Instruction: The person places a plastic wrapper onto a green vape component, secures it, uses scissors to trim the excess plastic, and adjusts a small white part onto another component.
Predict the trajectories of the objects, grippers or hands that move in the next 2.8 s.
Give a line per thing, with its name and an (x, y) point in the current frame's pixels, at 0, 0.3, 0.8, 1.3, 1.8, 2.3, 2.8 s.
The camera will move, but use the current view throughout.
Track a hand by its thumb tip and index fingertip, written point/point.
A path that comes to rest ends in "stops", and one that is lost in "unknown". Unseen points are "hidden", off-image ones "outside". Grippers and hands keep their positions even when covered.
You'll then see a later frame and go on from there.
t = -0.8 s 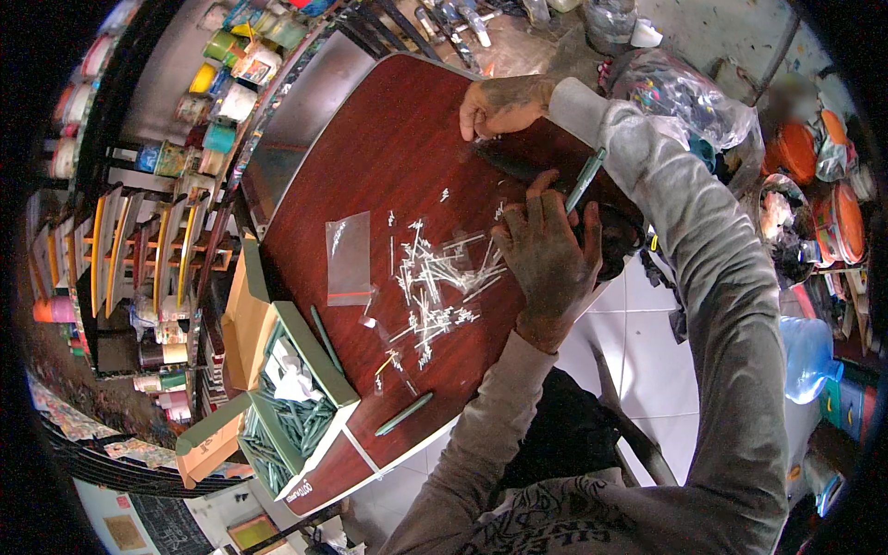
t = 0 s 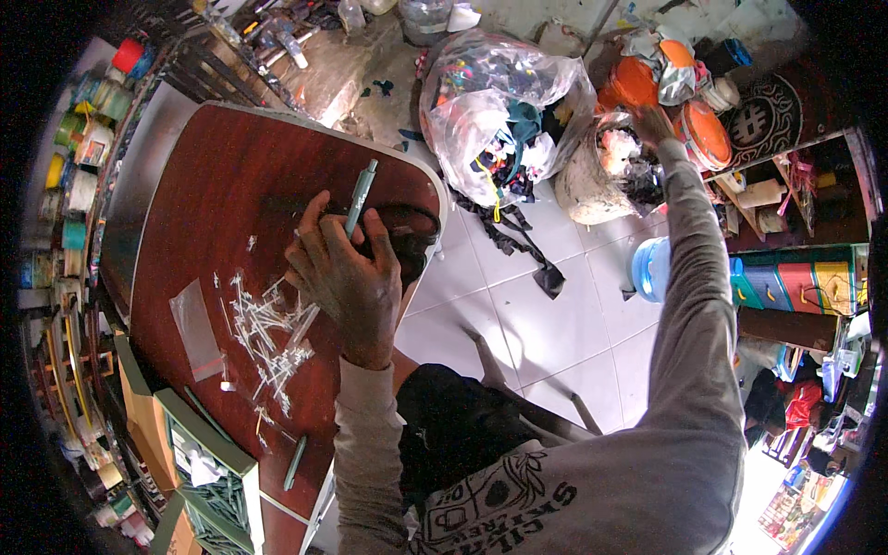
green pen-shaped vape component: (361, 197) (334, 205) (280, 370) (373, 464) (253, 477) (222, 418) (223, 471)
narrow clear plastic wrapper: hidden hidden hidden (256, 392) (260, 385) (233, 412) (233, 470)
left hand: (372, 213)/(351, 239) (332, 244)/(345, 235) (288, 417)/(312, 377) (370, 478)/(389, 466) (256, 480)/(251, 469) (240, 426)/(240, 406) (238, 462)/(241, 450)
right hand: (626, 119)/(632, 110) (659, 155)/(666, 151) (662, 177)/(662, 180) (355, 328)/(357, 313) (284, 362)/(267, 354) (259, 383)/(256, 377) (403, 198)/(368, 181)

